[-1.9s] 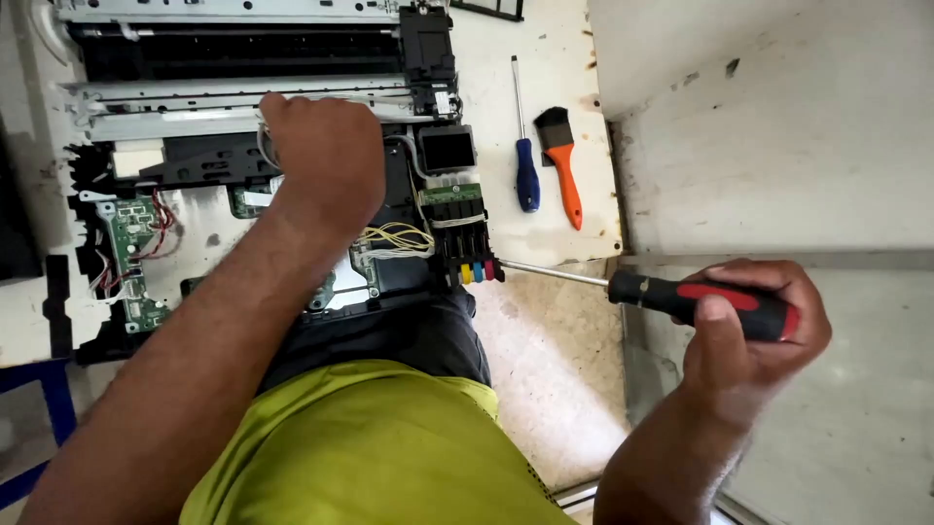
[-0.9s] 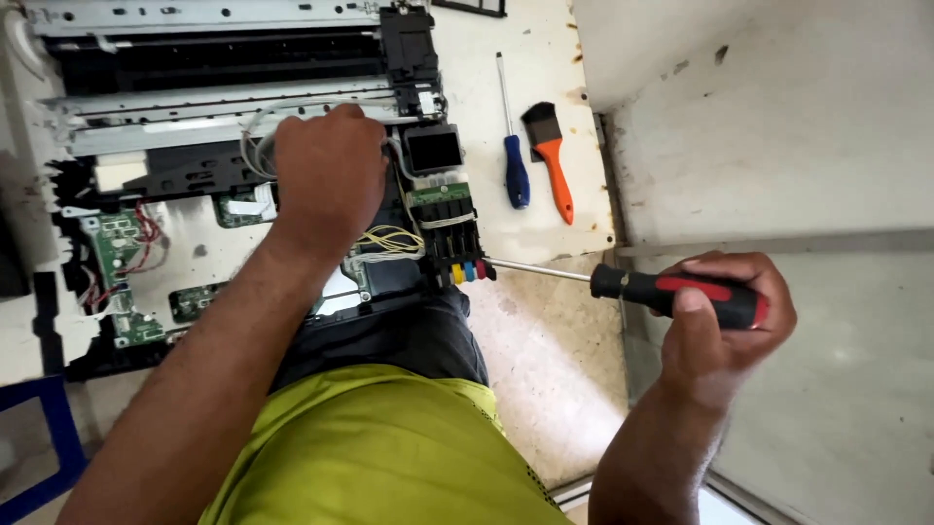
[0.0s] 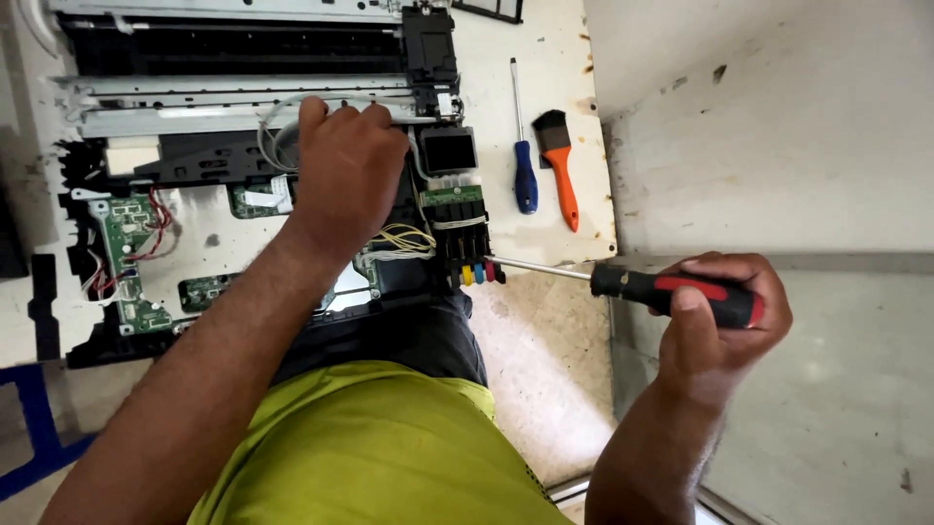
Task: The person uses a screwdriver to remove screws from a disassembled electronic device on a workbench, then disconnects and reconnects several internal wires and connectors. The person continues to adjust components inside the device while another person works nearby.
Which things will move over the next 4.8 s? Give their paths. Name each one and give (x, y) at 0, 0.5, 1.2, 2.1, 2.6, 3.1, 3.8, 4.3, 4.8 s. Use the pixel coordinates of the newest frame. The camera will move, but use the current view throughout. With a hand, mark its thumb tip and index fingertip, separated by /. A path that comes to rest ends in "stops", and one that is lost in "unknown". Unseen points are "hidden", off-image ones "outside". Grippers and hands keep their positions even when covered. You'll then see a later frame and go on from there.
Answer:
red and black screwdriver: (635, 286) (623, 279) (644, 277) (540, 271) (470, 292) (464, 277) (460, 283) (426, 300) (422, 301)
left hand: (376, 155)/(379, 184) (371, 152)/(392, 157) (382, 177)/(386, 177) (333, 349)/(357, 341) (270, 353)/(282, 328) (201, 348)/(210, 317) (179, 347)/(191, 340) (298, 326)/(277, 318) (287, 322)/(269, 318)
right hand: (684, 285)/(692, 273) (671, 282)/(684, 266) (696, 276)/(723, 262) (592, 264)/(601, 244) (516, 296)/(532, 256) (503, 271)/(521, 244) (502, 277)/(521, 248) (463, 309)/(496, 260) (455, 314)/(488, 268)

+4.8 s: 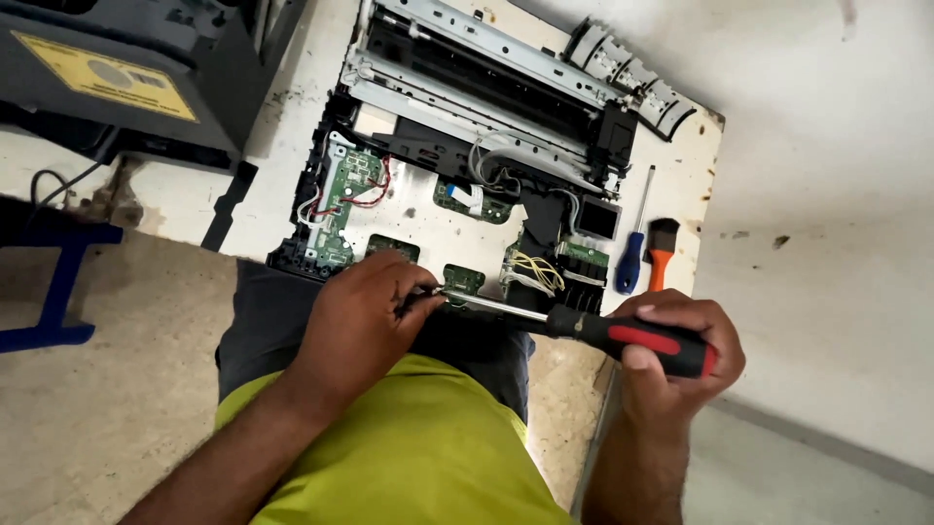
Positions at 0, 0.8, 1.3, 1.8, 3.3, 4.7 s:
red and black screwdriver: (587, 325) (566, 316) (550, 308) (399, 210) (295, 225) (318, 270)
left hand: (437, 297)/(432, 287) (424, 295)/(423, 282) (418, 297)/(421, 283) (357, 257)/(348, 240) (319, 266)/(311, 270) (358, 274)/(329, 269)
right hand: (629, 346)/(649, 320) (607, 333)/(630, 308) (566, 339)/(618, 281) (393, 239)/(384, 154) (305, 264)/(254, 198) (312, 293)/(280, 256)

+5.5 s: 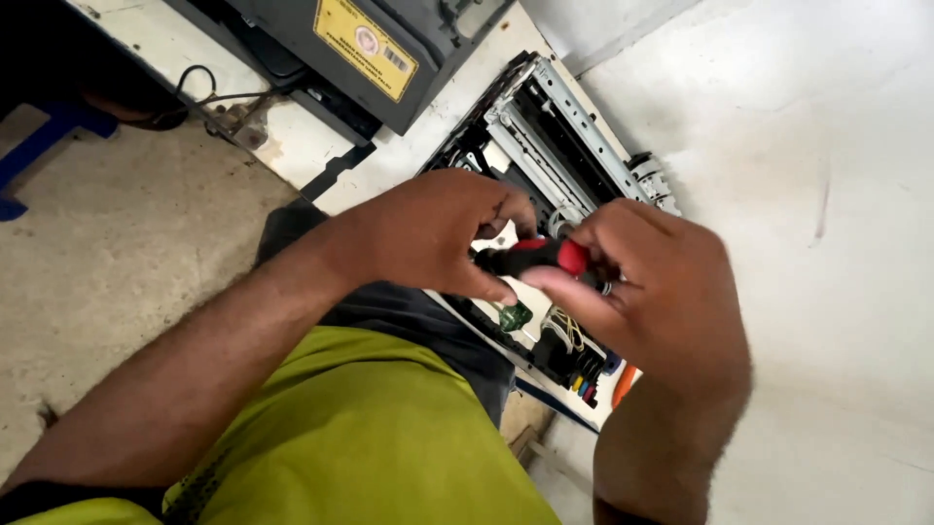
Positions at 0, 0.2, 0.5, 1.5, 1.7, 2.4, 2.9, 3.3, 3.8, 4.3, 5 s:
red and black screwdriver: (522, 258) (511, 262) (505, 271) (508, 269) (512, 275) (522, 276) (694, 373) (680, 395) (635, 359) (645, 359) (644, 351)
left hand: (510, 306)/(520, 242) (502, 280)/(491, 273) (496, 307)/(492, 274) (494, 282)/(525, 262) (429, 235)/(454, 219) (391, 196)/(397, 201) (402, 212)/(410, 198) (464, 229)/(461, 205) (532, 299)/(541, 282) (527, 302)/(537, 291) (524, 290)/(533, 284)
right hand: (526, 280)/(582, 272) (529, 306)/(553, 249) (484, 316)/(576, 254) (498, 290)/(518, 256) (487, 292)/(519, 267) (492, 286)/(541, 286) (756, 414)/(745, 401) (753, 435)/(724, 402) (693, 396)/(692, 374) (695, 395)/(697, 374) (702, 385)/(698, 364)

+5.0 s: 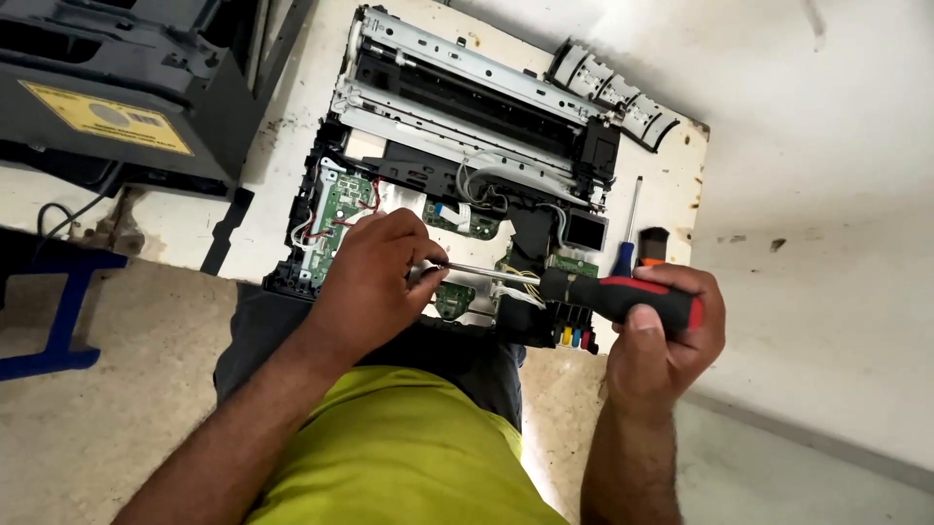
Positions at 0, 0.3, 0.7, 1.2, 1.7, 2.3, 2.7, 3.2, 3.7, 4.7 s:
red and black screwdriver: (578, 289) (556, 295) (453, 203) (317, 101) (316, 98) (302, 103) (273, 89) (278, 90) (292, 97) hidden
left hand: (440, 270)/(443, 261) (442, 287)/(442, 271) (394, 249)/(385, 238) (327, 196)/(342, 188) (335, 191)/(344, 205) (338, 200)/(336, 190) (324, 184)/(338, 181) (317, 198)/(312, 203) (337, 206)/(323, 192) (326, 201)/(306, 203)
right hand: (649, 306)/(652, 276) (598, 317)/(612, 281) (474, 219)/(473, 136) (333, 110)/(312, 21) (331, 93)/(308, 13) (309, 94)/(278, 9) (269, 65)/outside (277, 72)/outside (280, 72)/outside (262, 67)/outside

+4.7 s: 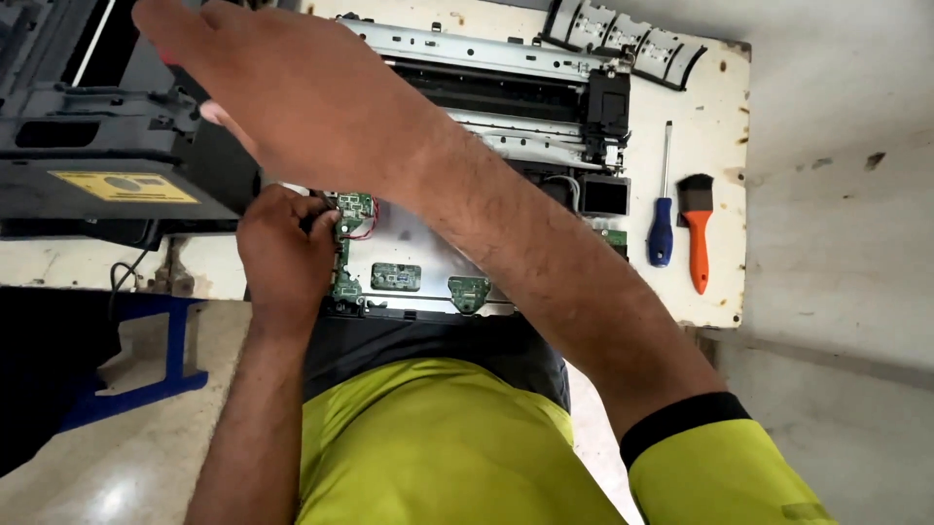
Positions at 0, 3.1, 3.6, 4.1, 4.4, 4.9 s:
red and black screwdriver: hidden (310, 138) (328, 131) (312, 137) (320, 125) (288, 151)
left hand: (333, 214)/(313, 219) (344, 170)/(292, 139) (359, 174)/(314, 147) (338, 166)/(301, 143) (334, 172)/(303, 146) (297, 178)/(287, 140)
right hand: (216, 107)/(165, 41) (232, 143)/(279, 101) (261, 141)/(341, 106) (237, 141)/(271, 85) (283, 163)/(311, 120) (239, 177)/(268, 131)

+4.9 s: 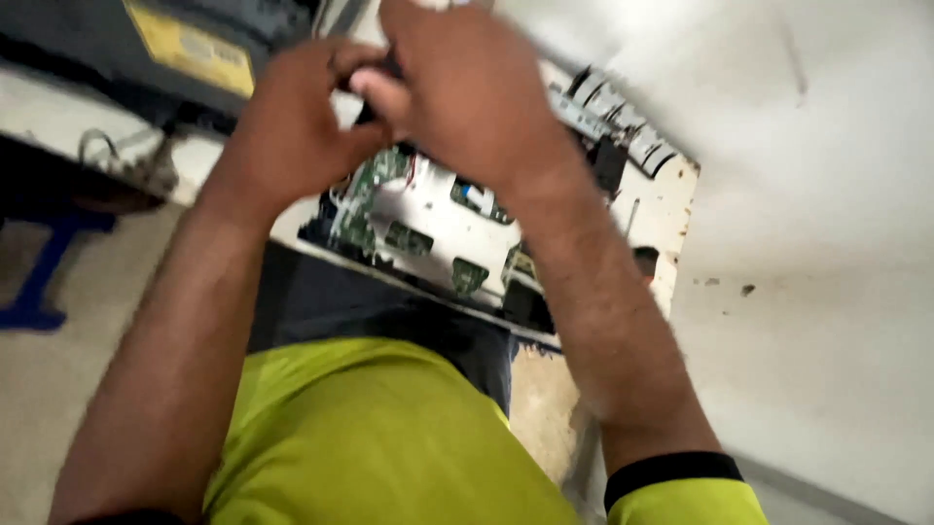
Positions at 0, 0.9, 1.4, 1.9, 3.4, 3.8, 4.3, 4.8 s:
red and black screwdriver: (374, 96) (666, 324) (626, 290) (615, 290) stops
white ribbon cable with blue tip: (477, 197) (477, 197) (477, 197) (477, 197) (502, 199) stops
left hand: (388, 118)/(397, 82) (297, 224)/(321, 205) (320, 202)/(320, 191) (314, 206)/(324, 190) (308, 228)/(308, 206) (501, 213)/(518, 187) (497, 219)/(503, 191) (499, 229)/(504, 190)
right hand: (362, 92)/(406, 65) (652, 354)/(660, 344) (616, 320)/(645, 308) (619, 266)/(626, 255) (508, 195)/(510, 212) (520, 191)/(509, 208) (504, 214)/(503, 205) (500, 212)/(505, 204)

